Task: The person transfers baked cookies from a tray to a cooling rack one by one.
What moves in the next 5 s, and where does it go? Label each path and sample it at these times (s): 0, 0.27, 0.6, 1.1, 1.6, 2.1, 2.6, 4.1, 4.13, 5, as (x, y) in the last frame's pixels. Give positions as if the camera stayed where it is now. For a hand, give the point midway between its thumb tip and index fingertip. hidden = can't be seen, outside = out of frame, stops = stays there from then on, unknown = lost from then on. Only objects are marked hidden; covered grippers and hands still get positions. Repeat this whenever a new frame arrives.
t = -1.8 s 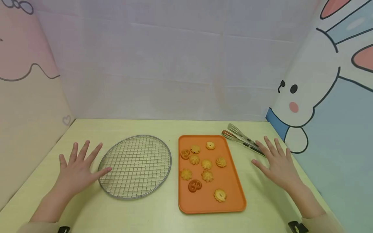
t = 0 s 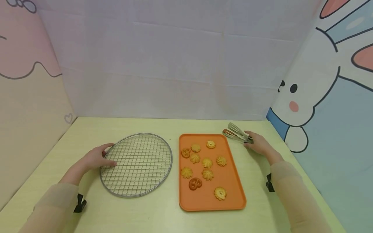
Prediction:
metal tongs: (242, 137) (242, 136) (242, 134) (245, 131) (243, 134) (235, 142) (227, 158) (220, 175) stops
right hand: (243, 138) (243, 139) (243, 136) (245, 132) (243, 136) (233, 144) (224, 159) (218, 177) stops

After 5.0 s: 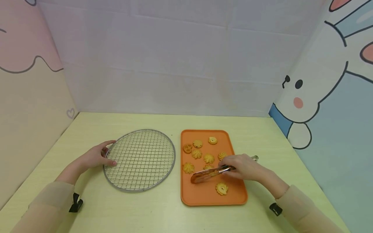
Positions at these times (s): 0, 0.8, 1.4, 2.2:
metal tongs: (221, 170) (219, 164) (210, 153) (189, 136)
brown pretzel-shaped cookie: (197, 179) (194, 171) (183, 159) (161, 141)
right hand: (220, 171) (218, 165) (209, 155) (187, 139)

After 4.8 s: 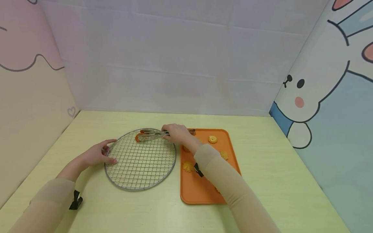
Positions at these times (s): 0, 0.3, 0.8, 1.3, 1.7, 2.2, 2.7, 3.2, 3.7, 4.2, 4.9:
metal tongs: (163, 133) (165, 133) (170, 130) (178, 127) (186, 129) (198, 133) (212, 142) (219, 154) (218, 161) (215, 162) (214, 163)
right hand: (161, 135) (163, 134) (167, 131) (176, 128) (183, 130) (196, 135) (208, 143) (214, 155) (213, 163) (210, 164) (209, 164)

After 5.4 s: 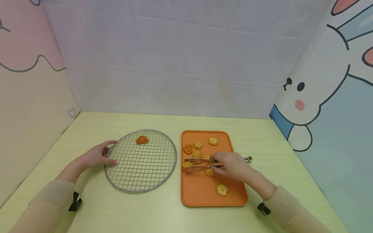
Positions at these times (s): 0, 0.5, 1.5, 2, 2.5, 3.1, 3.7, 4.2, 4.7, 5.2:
metal tongs: (214, 164) (215, 163) (212, 153) (203, 144) (190, 137) (179, 135) (174, 137) (173, 137) (175, 137) (180, 138)
yellow flower-shaped cookie: (187, 166) (187, 166) (182, 155) (172, 146) (160, 139) (151, 136) (148, 139) (150, 140) (150, 139) (153, 138)
right hand: (210, 164) (212, 164) (209, 155) (198, 146) (186, 139) (175, 136) (170, 139) (170, 139) (173, 139) (176, 140)

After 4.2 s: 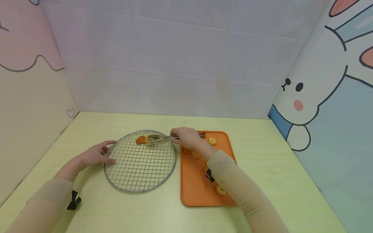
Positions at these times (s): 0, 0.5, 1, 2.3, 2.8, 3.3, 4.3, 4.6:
metal tongs: (173, 137) (175, 137) (179, 138) (196, 142) (219, 154) (242, 172) (245, 183) (247, 184)
right hand: (170, 139) (172, 140) (176, 140) (192, 145) (215, 155) (238, 173) (241, 183) (242, 185)

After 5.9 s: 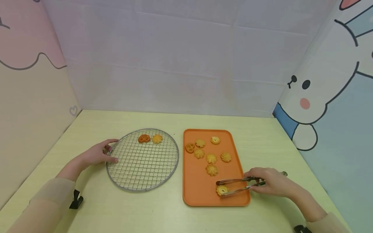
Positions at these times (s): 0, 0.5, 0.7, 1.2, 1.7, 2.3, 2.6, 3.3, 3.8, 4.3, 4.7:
metal tongs: (249, 183) (247, 179) (245, 174) (236, 159) (222, 149) (204, 137) (197, 134) (190, 139) (190, 141) (190, 141) (195, 137)
yellow ring-shaped swirl cookie: (222, 190) (220, 187) (217, 183) (207, 170) (193, 158) (178, 142) (172, 137) (167, 143) (168, 146) stops
right hand: (245, 184) (244, 179) (241, 174) (231, 161) (217, 151) (201, 138) (194, 135) (185, 140) (186, 143) (186, 142) (191, 138)

